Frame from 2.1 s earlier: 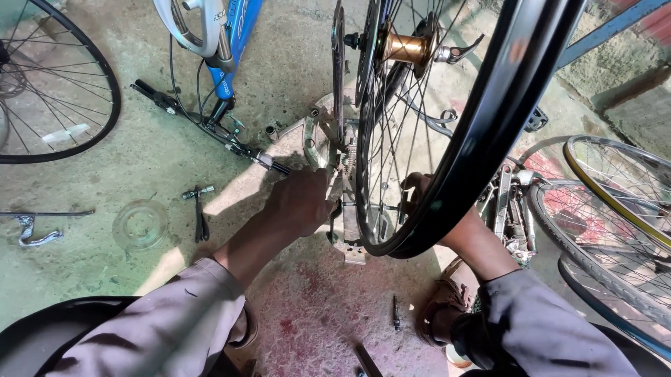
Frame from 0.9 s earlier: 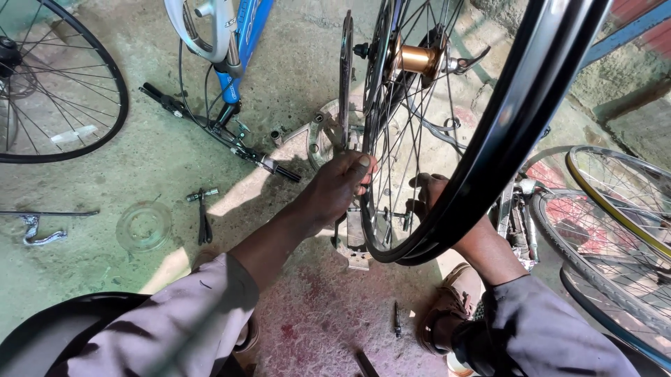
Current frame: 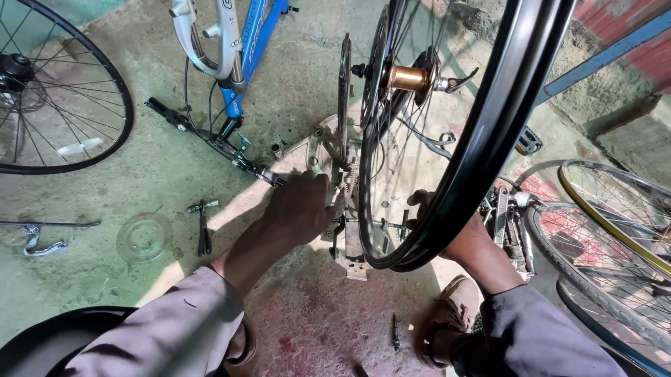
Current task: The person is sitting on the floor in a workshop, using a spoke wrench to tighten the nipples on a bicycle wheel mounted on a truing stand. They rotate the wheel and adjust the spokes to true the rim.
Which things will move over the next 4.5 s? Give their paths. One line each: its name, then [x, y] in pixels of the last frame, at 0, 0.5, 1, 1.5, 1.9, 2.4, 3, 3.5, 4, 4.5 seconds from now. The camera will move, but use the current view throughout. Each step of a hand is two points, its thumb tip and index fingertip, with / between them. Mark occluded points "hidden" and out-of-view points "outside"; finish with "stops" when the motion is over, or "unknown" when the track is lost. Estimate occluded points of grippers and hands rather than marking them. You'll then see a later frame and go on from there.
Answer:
left hand: [332, 211]/[319, 194] [334, 213]/[317, 198] [341, 215]/[326, 202] [338, 191]/[323, 183] [343, 172]/[350, 166] [373, 150]/[356, 145] [380, 165]/[383, 175] [352, 208]/[361, 208] [336, 189]/[344, 180] [352, 148]/[350, 157]
right hand: [398, 194]/[393, 188] [395, 200]/[392, 194] [393, 207]/[392, 200] [390, 213]/[392, 206] [389, 218]/[394, 209] [392, 220]/[399, 211] [395, 197]/[404, 216] [402, 194]/[395, 192] [504, 138]/[490, 127] [444, 165]/[435, 164]

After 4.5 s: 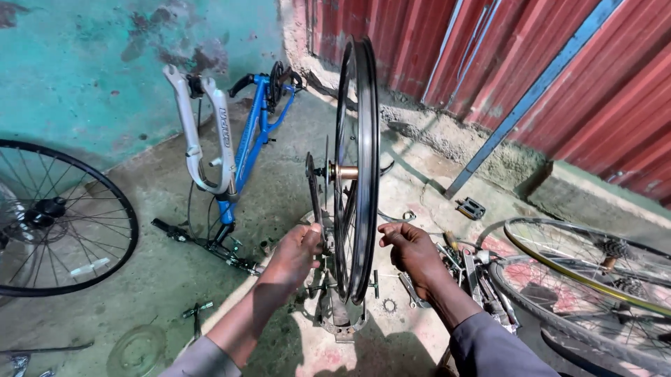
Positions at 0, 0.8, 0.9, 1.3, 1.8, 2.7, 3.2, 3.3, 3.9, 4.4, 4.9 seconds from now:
left hand: [317, 226]/[318, 235] [336, 248]/[342, 252] [336, 251]/[341, 254] [341, 253]/[340, 252] [345, 253]/[348, 255] [341, 243]/[347, 253] [351, 247]/[345, 256] [352, 247]/[346, 258] [345, 247]/[341, 249] [341, 250]/[347, 256] [341, 252]/[345, 259]
right hand: [386, 230]/[381, 231] [374, 235]/[367, 239] [379, 227]/[370, 231] [383, 199]/[383, 181] [371, 218]/[374, 209] [381, 264]/[375, 265] [373, 251]/[370, 257] [371, 253]/[366, 259] [373, 250]/[362, 254] [361, 264]/[363, 278] [371, 254]/[378, 269]

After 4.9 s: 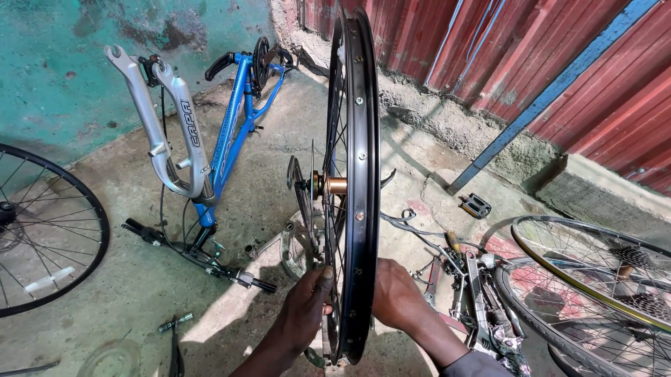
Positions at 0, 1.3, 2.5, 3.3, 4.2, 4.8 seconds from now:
black bicycle wheel with gold hub: [337, 185] [343, 181] [341, 186] [343, 181] [350, 177] [349, 176]
left hand: [327, 273]/[334, 274] [318, 260]/[323, 261] [311, 298]/[316, 300] [307, 283]/[309, 279] [287, 299]/[287, 308] [290, 306]/[288, 308]
right hand: [363, 272]/[371, 289] [363, 268]/[365, 272] [351, 265]/[340, 264] [362, 259]/[364, 263] [379, 272]/[381, 271] [374, 281]/[377, 278]

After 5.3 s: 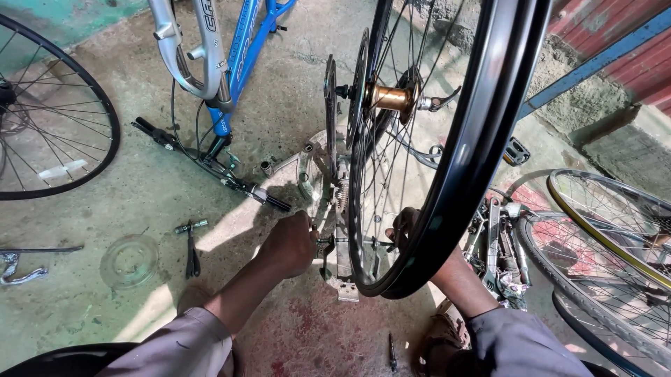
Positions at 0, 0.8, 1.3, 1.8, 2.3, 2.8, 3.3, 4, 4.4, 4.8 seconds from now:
left hand: [312, 231]/[306, 230] [322, 212]/[309, 202] [364, 199]/[346, 190] [370, 202]/[357, 192] [359, 199]/[355, 204] [326, 143]/[351, 170] [329, 166]/[340, 187] [340, 182]/[339, 205] stops
right hand: [393, 224]/[397, 219] [392, 224]/[398, 217] [384, 207]/[384, 205] [385, 203]/[386, 201] [387, 202]/[386, 201] [389, 200]/[390, 199] [384, 203]/[387, 201] [378, 210]/[384, 203] [382, 208]/[388, 208] [381, 207]/[384, 209]

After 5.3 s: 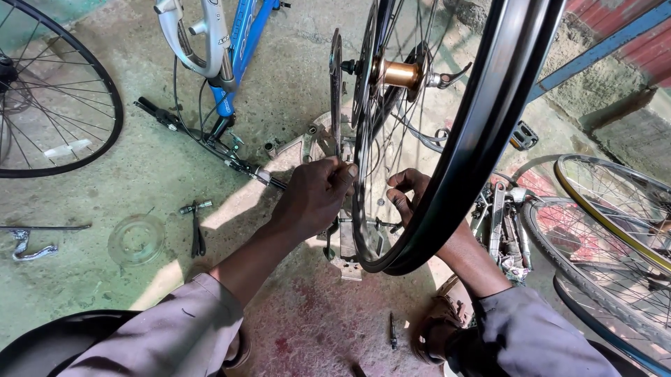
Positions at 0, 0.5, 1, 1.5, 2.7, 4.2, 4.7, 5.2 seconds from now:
left hand: [345, 170]/[349, 180] [348, 173]/[352, 179] [383, 185]/[367, 181] [354, 175]/[349, 177] [361, 152]/[367, 180] [373, 179]/[369, 184] [366, 192]/[361, 190] [363, 196]/[359, 191]
right hand: [386, 189]/[393, 189] [383, 195]/[389, 191] [391, 194]/[395, 194] [386, 194]/[391, 189] [391, 195]/[392, 191] [385, 200]/[391, 199] [378, 230]/[384, 212] [381, 216]/[377, 218]

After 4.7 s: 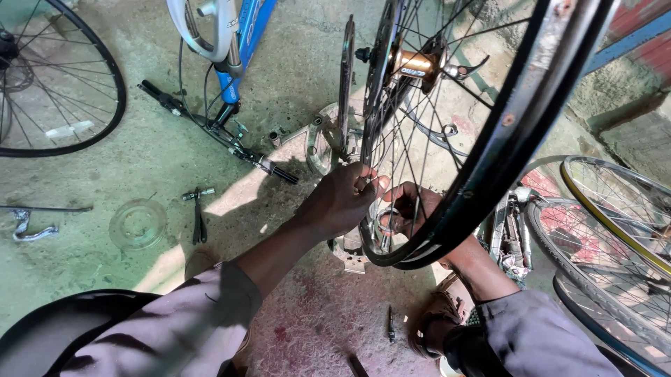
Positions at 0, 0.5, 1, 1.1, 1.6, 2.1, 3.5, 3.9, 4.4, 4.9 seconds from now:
round silver spoke wrench: [388, 221] [390, 219] [388, 209] [389, 212] hidden hidden [402, 190] [396, 211] [389, 222] [383, 221]
left hand: [376, 184]/[369, 183] [372, 188]/[368, 183] [375, 176]/[374, 178] [379, 171]/[376, 170] [380, 168]/[379, 170] [384, 168]/[379, 161] [365, 194]/[371, 193] [371, 195]/[381, 202] [368, 198]/[374, 197] [364, 204]/[367, 202]
right hand: [385, 223]/[391, 206] [388, 209]/[384, 212] [393, 191]/[391, 198] [378, 234]/[387, 212] [371, 220]/[373, 201] [391, 180]/[408, 158] [400, 182]/[399, 186] [401, 196]/[404, 191] [391, 217]/[392, 210] [391, 218]/[386, 210]

